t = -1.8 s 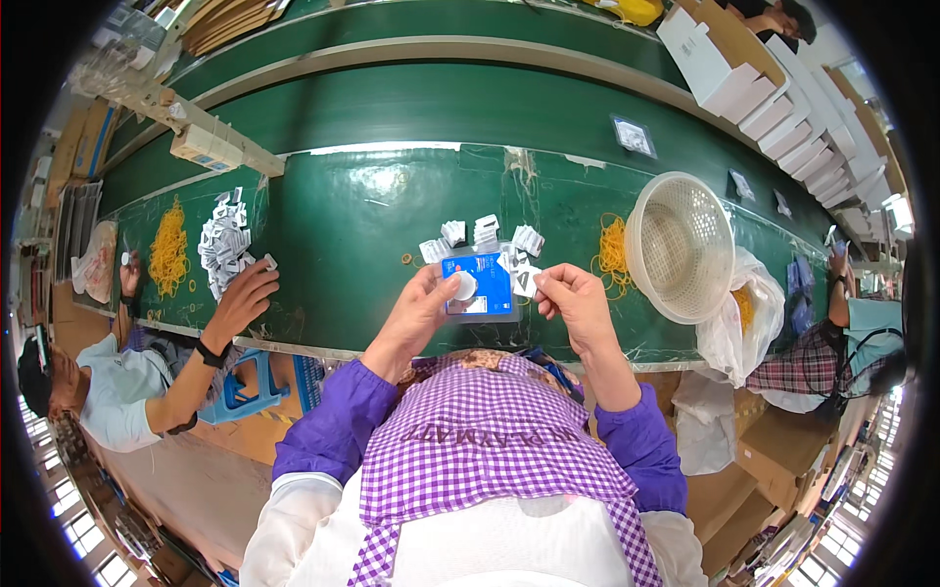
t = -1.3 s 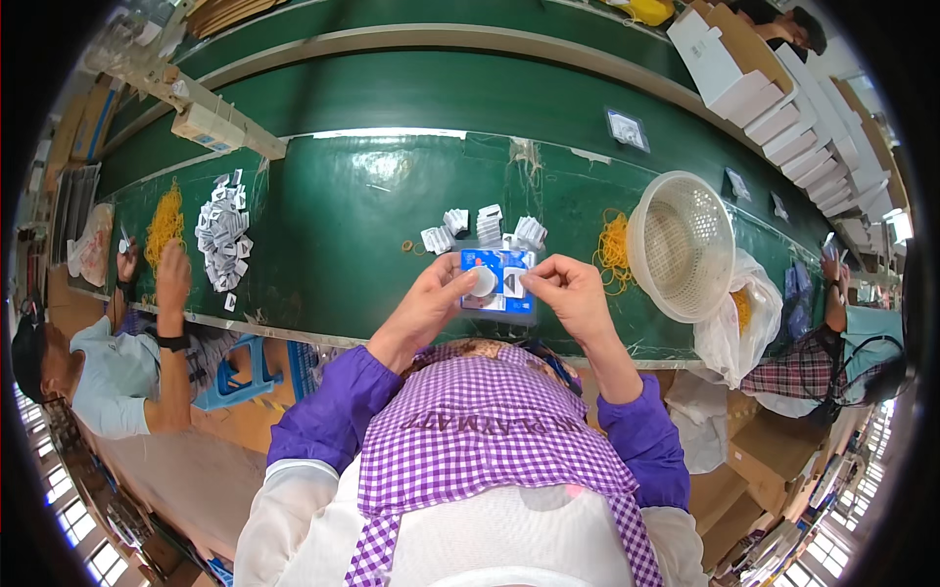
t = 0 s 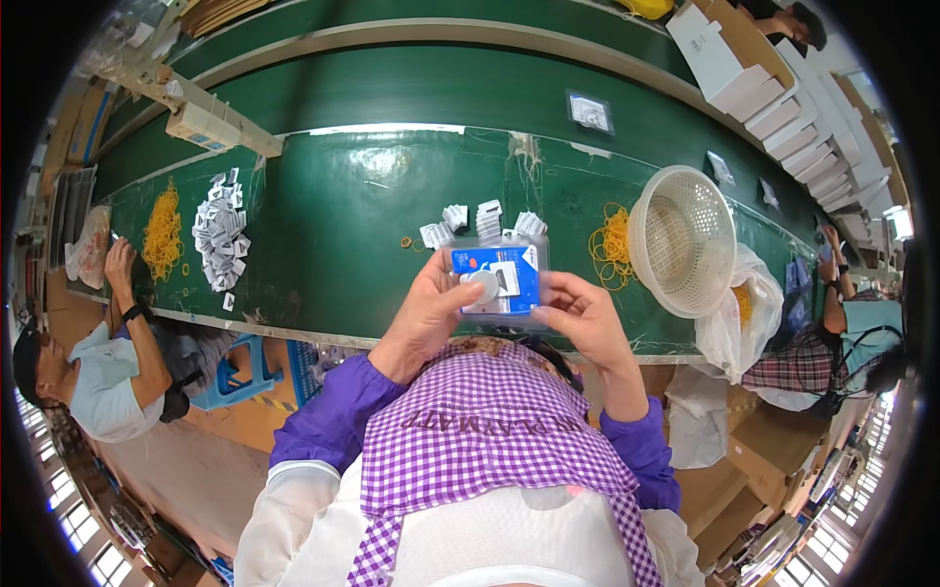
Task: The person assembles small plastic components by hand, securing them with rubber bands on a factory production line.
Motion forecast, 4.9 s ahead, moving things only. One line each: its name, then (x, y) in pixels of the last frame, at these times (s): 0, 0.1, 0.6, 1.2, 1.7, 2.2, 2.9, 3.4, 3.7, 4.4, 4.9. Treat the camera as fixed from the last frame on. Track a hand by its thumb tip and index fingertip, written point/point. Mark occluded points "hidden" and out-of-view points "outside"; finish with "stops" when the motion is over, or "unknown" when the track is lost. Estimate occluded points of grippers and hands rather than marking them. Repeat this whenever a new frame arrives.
blue carded blister pack: (496, 279) (495, 280) (496, 285) (496, 291) (489, 288) (531, 300) (487, 238) (477, 177) (493, 283) (442, 250) hidden
small white folded tag: (504, 279) (504, 278) (505, 282) (503, 288) (494, 284) (539, 298) (494, 231) (477, 172) (466, 196) (443, 247) hidden
yellow rubber band: hidden hidden hidden hidden hidden hidden (547, 288) (575, 277) (532, 291) hidden hidden
left hand: (480, 283)/(477, 252) (482, 284)/(477, 252) (491, 293)/(480, 259) (485, 289)/(483, 266) (478, 282)/(473, 269) (515, 296)/(522, 268) (471, 230)/(467, 215) (443, 189)/(443, 180) (477, 322)/(490, 277) (416, 257)/(413, 233) (314, 382)/(302, 346)
right hand: (538, 321)/(536, 261) (537, 314)/(531, 277) (533, 296)/(554, 234) (520, 285)/(531, 242) (597, 274)/(602, 271) (574, 266)/(571, 265) (583, 281)/(567, 216) (624, 306)/(545, 224) (554, 296)/(500, 268) (455, 304)/(448, 302) (533, 253)/(537, 240)

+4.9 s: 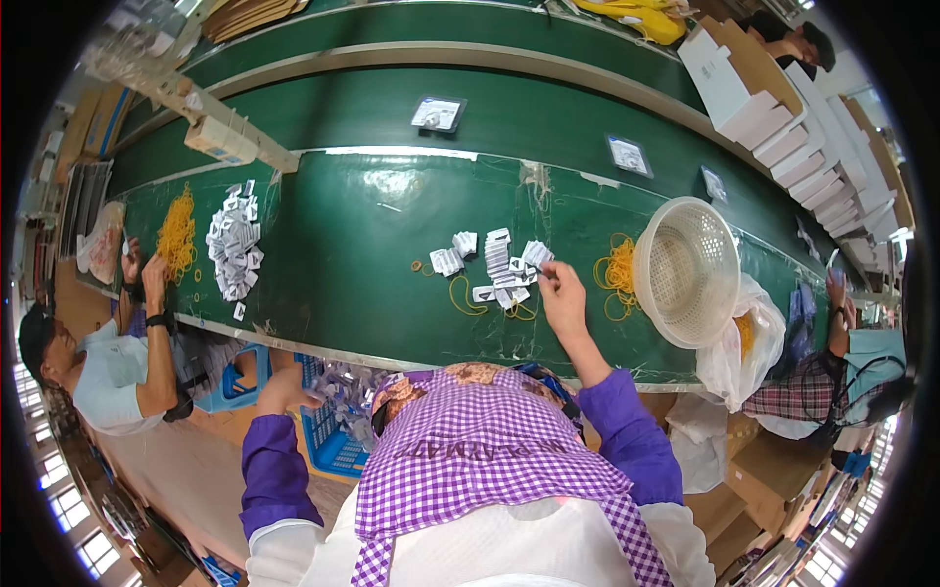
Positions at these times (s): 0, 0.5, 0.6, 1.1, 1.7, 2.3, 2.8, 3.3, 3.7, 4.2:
blue carded blister pack: (629, 156) (629, 156) (629, 156) (595, 163) (470, 286) (447, 308) (469, 301) (478, 303) (492, 313) (498, 328)
small white folded tag: hidden hidden hidden hidden hidden (552, 276) (545, 293) (526, 309) (520, 315) (522, 334)
left hand: (321, 395)/(311, 359) (592, 201)/(585, 189) (611, 193)/(616, 170) (564, 161)/(569, 155) (450, 284)/(444, 275) (418, 305)/(431, 299) (448, 297)/(454, 287) (462, 301)/(458, 281) (476, 306)/(478, 292) (485, 319)/(490, 308)
right hand: (540, 282)/(544, 269) (536, 275)/(548, 257) (536, 279)/(548, 260) (565, 251)/(568, 239) (493, 298)/(494, 294) (544, 280)/(562, 271) (557, 290)/(556, 284) (538, 308)/(538, 307) (532, 316)/(534, 304) (541, 339)/(525, 308)

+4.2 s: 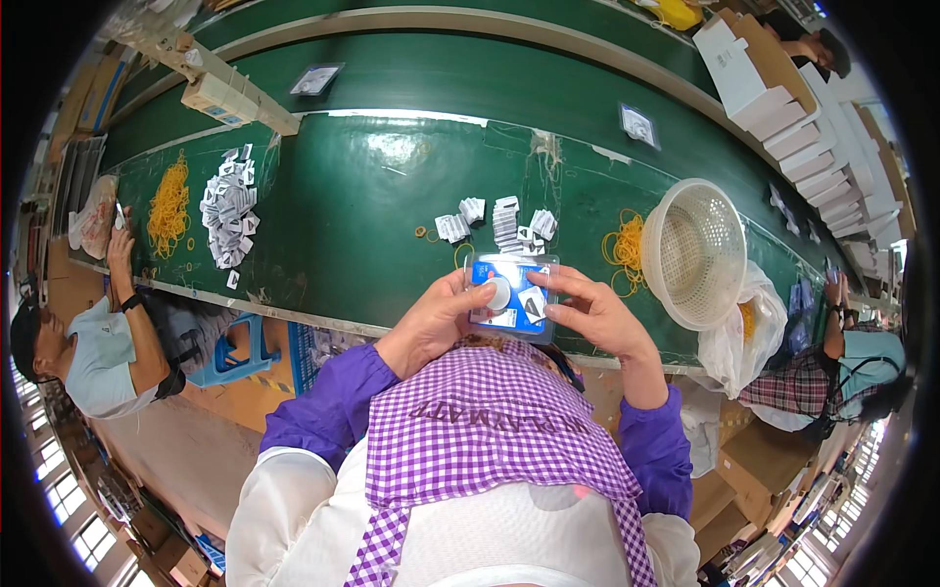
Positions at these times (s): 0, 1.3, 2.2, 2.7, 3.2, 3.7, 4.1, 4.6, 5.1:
blue carded blister pack: (511, 295) (506, 292) (470, 273) (541, 299) (516, 247) (490, 186) (537, 257) (523, 273) (511, 200)
small white folded tag: (532, 304) (518, 296) (476, 271) (546, 300) (523, 249) (498, 180) (510, 221) (527, 279) (514, 195)
yellow rubber band: hidden hidden (621, 273) hidden hidden hidden (565, 281) (567, 275) (519, 305)
left hand: (493, 286)/(498, 276) (496, 301)/(490, 268) (448, 271)/(450, 253) (521, 292)/(533, 266) (505, 242)/(502, 224) (473, 182)/(470, 176) (515, 289)/(530, 248) (519, 299)/(524, 257) (491, 188)/(498, 188)
right hand: (552, 310)/(535, 277) (547, 317)/(547, 270) (610, 281)/(612, 283) (571, 265)/(569, 265) (611, 291)/(588, 253) (609, 296)/(553, 232) (624, 269)/(550, 244) (601, 251)/(585, 271) (504, 360)/(516, 238)

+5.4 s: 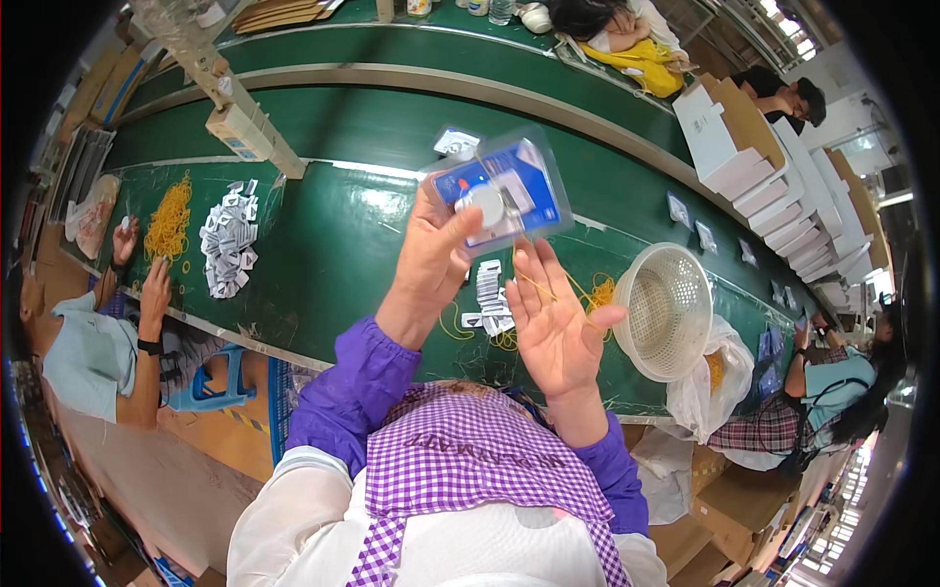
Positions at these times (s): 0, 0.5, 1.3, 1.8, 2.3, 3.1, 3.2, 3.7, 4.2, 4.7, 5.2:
blue carded blister pack: (499, 192) (510, 318) (363, 321) hidden hidden hidden hidden hidden hidden hidden hidden
blue carded blister pack: (679, 210) (679, 210) (679, 210) (679, 210) (679, 140) (613, 253) (603, 277) (539, 339) (492, 331) (479, 325) (486, 313)
yellow rubber band: (546, 289) (531, 325) hidden hidden hidden hidden hidden hidden hidden hidden hidden
left hand: (470, 201)/(460, 177) (497, 349)/(523, 314) (361, 320)/(357, 295) (333, 379)/(325, 342) (431, 342)/(431, 317) (485, 264)/(490, 267) (484, 274)/(483, 272) (450, 321)/(449, 297) (442, 321)/(434, 316) (437, 321)/(433, 315) (449, 316)/(444, 307)
right hand: (629, 310)/(542, 247) (543, 300)/(510, 307) (515, 337)/(508, 329) (584, 231)/(592, 216) (619, 200)/(623, 195) (509, 279)/(504, 283) (500, 294)/(496, 300) (477, 325)/(476, 324) (469, 330)/(471, 342) (537, 298)/(527, 285) (523, 323)/(525, 313)

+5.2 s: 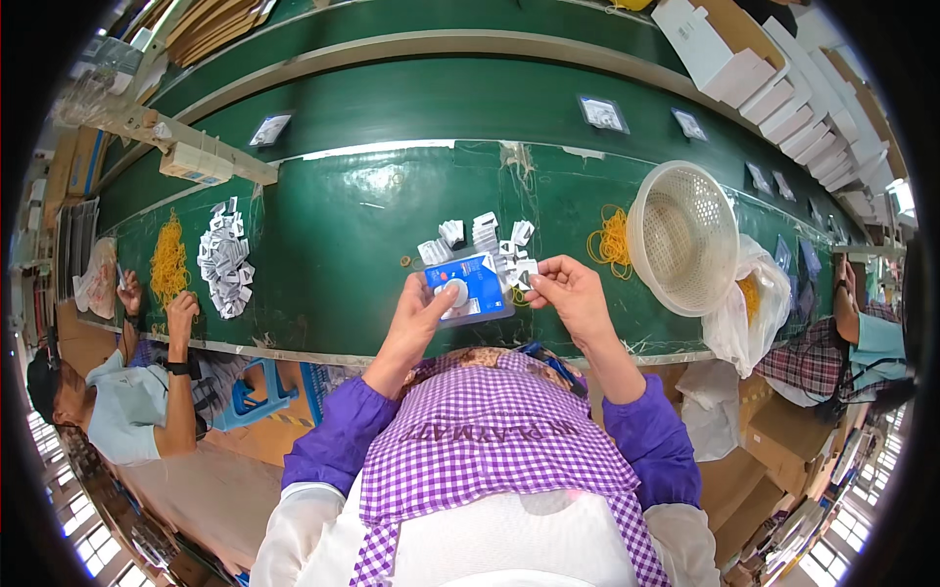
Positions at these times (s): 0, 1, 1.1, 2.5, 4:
blue carded blister pack: (466, 289) (460, 284) (462, 286) (493, 310) (409, 308)
small white folded tag: (527, 269) (518, 286) (524, 285) (517, 307) (415, 297)
left hand: (451, 286)/(446, 276) (461, 284)/(447, 267) (459, 283)/(447, 266) (485, 296)/(485, 285) (390, 296)/(394, 286)
right hand: (532, 280)/(533, 268) (527, 295)/(529, 292) (530, 294)/(532, 290) (530, 301)/(523, 284) (522, 297)/(529, 295)

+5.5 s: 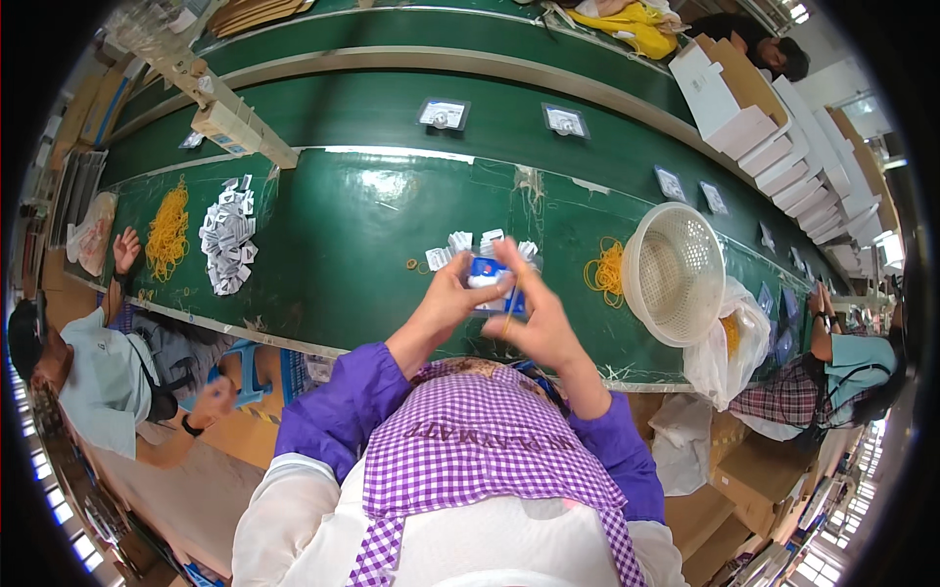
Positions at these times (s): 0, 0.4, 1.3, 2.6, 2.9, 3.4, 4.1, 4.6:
blue carded blister pack: (495, 285) (478, 240) (419, 333) hidden hidden hidden hidden hidden
blue carded blister pack: (564, 120) (564, 120) (564, 120) (538, 75) (520, 174) (467, 292) (461, 289) (461, 277)
yellow rubber band: (511, 305) (533, 345) hidden hidden hidden hidden hidden hidden
left hand: (506, 295)/(496, 271) (452, 233)/(466, 236) (406, 344)/(414, 309) (482, 153)/(489, 150) (470, 234)/(472, 228) (429, 311)/(425, 299) (429, 305)/(421, 289) (438, 294)/(429, 277)
right hand: (492, 315)/(519, 237) (502, 384)/(499, 271) (517, 290)/(513, 293) (544, 250)/(543, 244) (511, 247)/(510, 241) (461, 323)/(464, 319) (511, 266)/(515, 279) (517, 292)/(519, 297)

